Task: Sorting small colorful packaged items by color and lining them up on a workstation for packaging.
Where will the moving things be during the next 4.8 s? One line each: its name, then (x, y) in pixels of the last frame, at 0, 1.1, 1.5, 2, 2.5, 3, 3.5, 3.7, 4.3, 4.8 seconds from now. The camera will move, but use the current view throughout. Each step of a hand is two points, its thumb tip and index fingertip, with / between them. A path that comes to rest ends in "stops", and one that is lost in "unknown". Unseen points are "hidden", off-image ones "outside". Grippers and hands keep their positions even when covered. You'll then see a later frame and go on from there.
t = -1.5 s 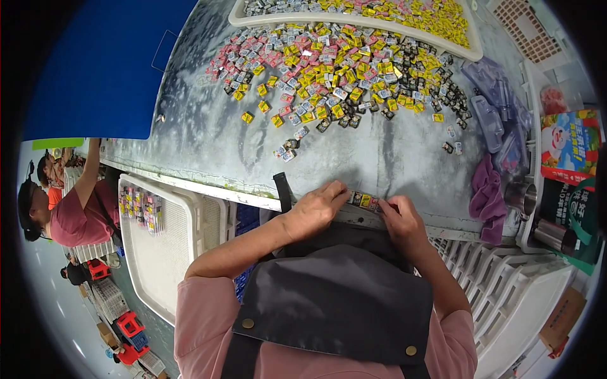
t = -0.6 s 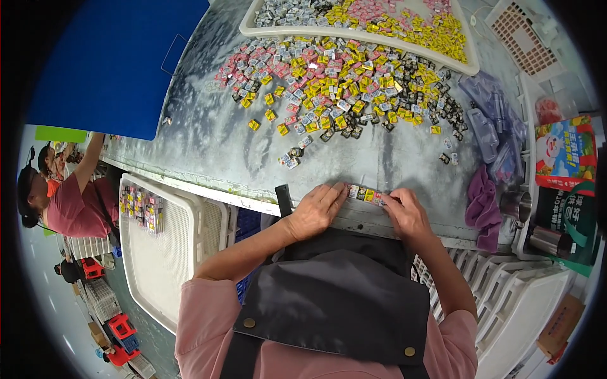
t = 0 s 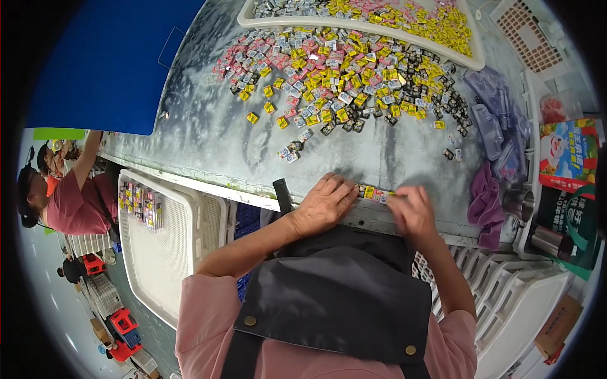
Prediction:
long row of small colorful packets: (371, 193) (369, 193) (369, 193) (369, 193) (369, 193) (369, 193) (369, 193) (369, 193) (368, 192) (319, 194)
short row of yellow, black and grey packets: hidden (368, 143) (367, 143) (373, 149) (373, 166) (371, 182) (370, 179) (370, 180) (370, 180) (319, 180)
left hand: (348, 206)/(357, 190) (343, 148)/(353, 133) (337, 134)/(343, 126) (360, 153)/(364, 140) (362, 173)/(363, 160) (361, 184)/(365, 176) (356, 193)/(373, 178) (341, 176)/(347, 163) (356, 198)/(360, 175) (296, 178)/(298, 170)
right hand: (395, 202)/(392, 192) (383, 152)/(386, 137) (367, 151)/(367, 137) (376, 157)/(376, 142) (380, 174)/(378, 160) (379, 190)/(375, 175) (375, 206)/(379, 181) (396, 198)/(404, 180) (394, 193)/(400, 182) (358, 191)/(359, 190)

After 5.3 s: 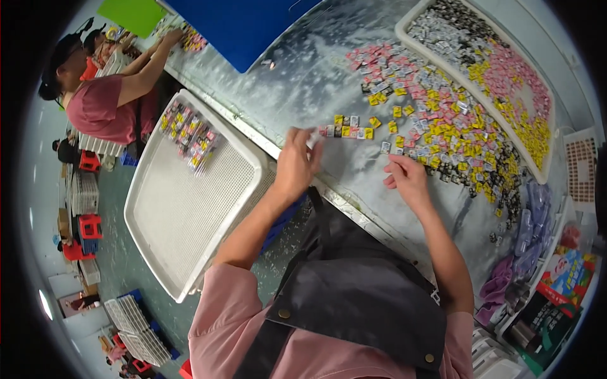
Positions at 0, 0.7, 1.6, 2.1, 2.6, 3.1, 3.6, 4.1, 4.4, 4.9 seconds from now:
steel mug: (515, 293) (515, 293) (515, 293) (515, 293) (515, 293) (515, 293) (515, 293) (513, 290) (512, 291) (543, 277)
left hand: (317, 141)/(313, 130) (355, 144)/(360, 122) (354, 141)/(360, 122) (329, 122)/(331, 102) (396, 193)/(413, 182) (394, 202)/(407, 194) (394, 201)/(406, 192) (395, 199)/(408, 191) stops
right hand: (391, 165)/(387, 159) (368, 142)/(369, 120) (377, 140)/(373, 125) (501, 211)/(509, 205) (507, 243)/(513, 242) (496, 264)/(494, 272) (524, 262)/(531, 260) (505, 306)/(506, 306) (504, 303)/(499, 302) (540, 310)/(530, 312)

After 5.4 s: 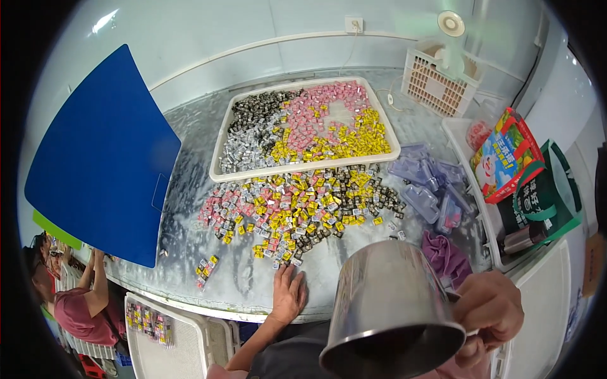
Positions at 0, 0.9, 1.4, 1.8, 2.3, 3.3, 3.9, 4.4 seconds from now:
steel mug: (394, 308) (419, 305) (475, 226) (471, 234) stops
small black zippered bag: hidden hidden hidden hidden hidden hidden (580, 159) (511, 146)
left hand: (303, 287)/(302, 273) (303, 287)/(303, 274) (297, 286)/(298, 273) (294, 287)/(296, 275) (294, 285)/(295, 272) (290, 289)/(291, 274) (294, 287)/(295, 271) (308, 281)/(305, 266)
right hand: (449, 349)/(460, 329) (462, 356)/(481, 332) (486, 248)/(479, 252) (476, 251)/(471, 252) (545, 155)/(546, 154) (526, 204)/(524, 202) (597, 161)/(596, 168) (565, 133)/(553, 134)

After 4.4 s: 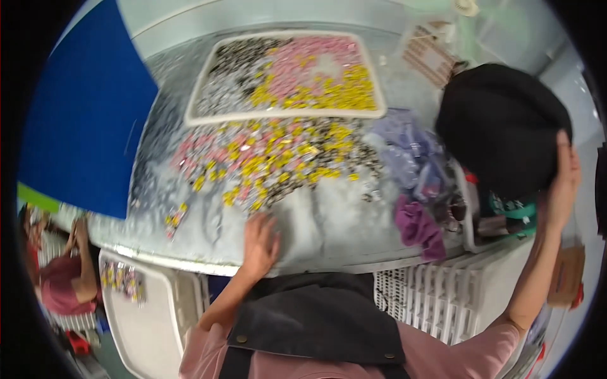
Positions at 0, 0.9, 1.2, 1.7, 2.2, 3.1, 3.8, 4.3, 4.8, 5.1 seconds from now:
small black zippered bag: (503, 131) (301, 220) (315, 223) (307, 226) (306, 225) (310, 224) (314, 221) (318, 218) (315, 220) (323, 220)
left hand: (276, 236)/(274, 219) (278, 200)/(286, 203) (299, 209)/(297, 204) (294, 206)/(294, 203) (286, 205)/(287, 198) (293, 215)/(280, 198) (298, 228)/(292, 201) (299, 226)/(294, 202) (292, 234)/(287, 208) (300, 233)/(297, 206)
right hand: (560, 136)/(548, 133) (304, 206)/(302, 194) (292, 190)/(292, 184) (302, 201)/(304, 198) (320, 256)/(318, 248) (329, 248)/(327, 242) (323, 241)/(314, 233) (339, 238)/(334, 231) (330, 234)/(327, 230) (318, 238)/(302, 230)

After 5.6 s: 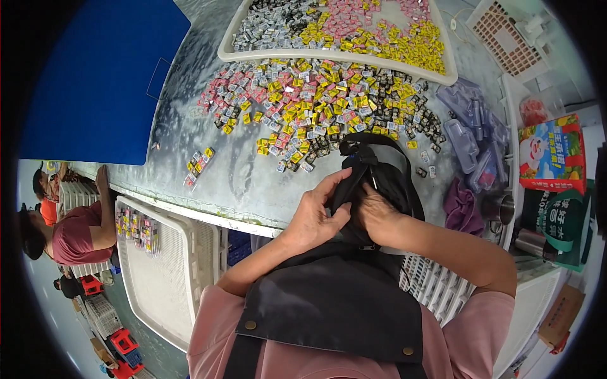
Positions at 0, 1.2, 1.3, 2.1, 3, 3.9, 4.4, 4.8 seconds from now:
small black zippered bag: (374, 189) (374, 194) (375, 194) (373, 191) (367, 179) (345, 160) (423, 74) (402, 242)
white tissue: hidden (446, 170) (447, 170) (449, 158) stops
left hand: (346, 207)/(347, 173) (351, 204)/(347, 169) (353, 204)/(347, 168) (350, 184)/(344, 149) (354, 233)/(348, 221) (305, 163)/(297, 155) (367, 197)/(396, 208) (333, 179)/(331, 168)
right hand: (355, 218)/(334, 197) (453, 170)/(449, 164) (456, 168)/(452, 163) (394, 201)/(399, 195) (356, 241)/(355, 224) (385, 146)/(390, 123) (451, 98)/(431, 65) (424, 228)/(423, 213)

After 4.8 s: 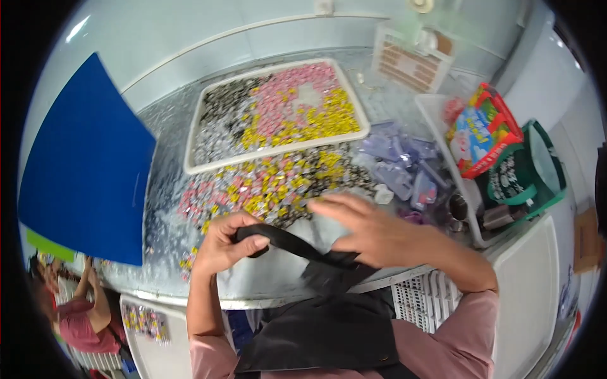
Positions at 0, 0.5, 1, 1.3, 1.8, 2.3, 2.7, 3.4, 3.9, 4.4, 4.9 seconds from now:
small black zippered bag: (337, 270) (520, 134) (550, 147) (530, 163) hidden hidden hidden hidden hidden hidden hidden
white tissue: (383, 195) (383, 195) (383, 195) (383, 195) (383, 195) (377, 196) (319, 246) (295, 258) (294, 257) (302, 267) (303, 258)
left hand: (270, 243)/(269, 237) (340, 233)/(346, 241) (293, 253)/(304, 256) (292, 259)/(302, 261) (303, 263)/(311, 264) (307, 266)/(314, 266) (317, 252)/(322, 242) (286, 260)/(300, 255) (283, 258)/(294, 251) (291, 260)/(303, 258) (297, 259)/(307, 255)
right hand: (348, 253)/(343, 243) (573, 149)/(553, 133) (564, 141)/(567, 137) (531, 169)/(531, 161) (459, 129)/(458, 131) (378, 206)/(381, 201) (328, 261)/(328, 251) (314, 267)/(311, 261) (313, 271)/(312, 263) (311, 255)/(307, 247) (315, 248)/(310, 245)

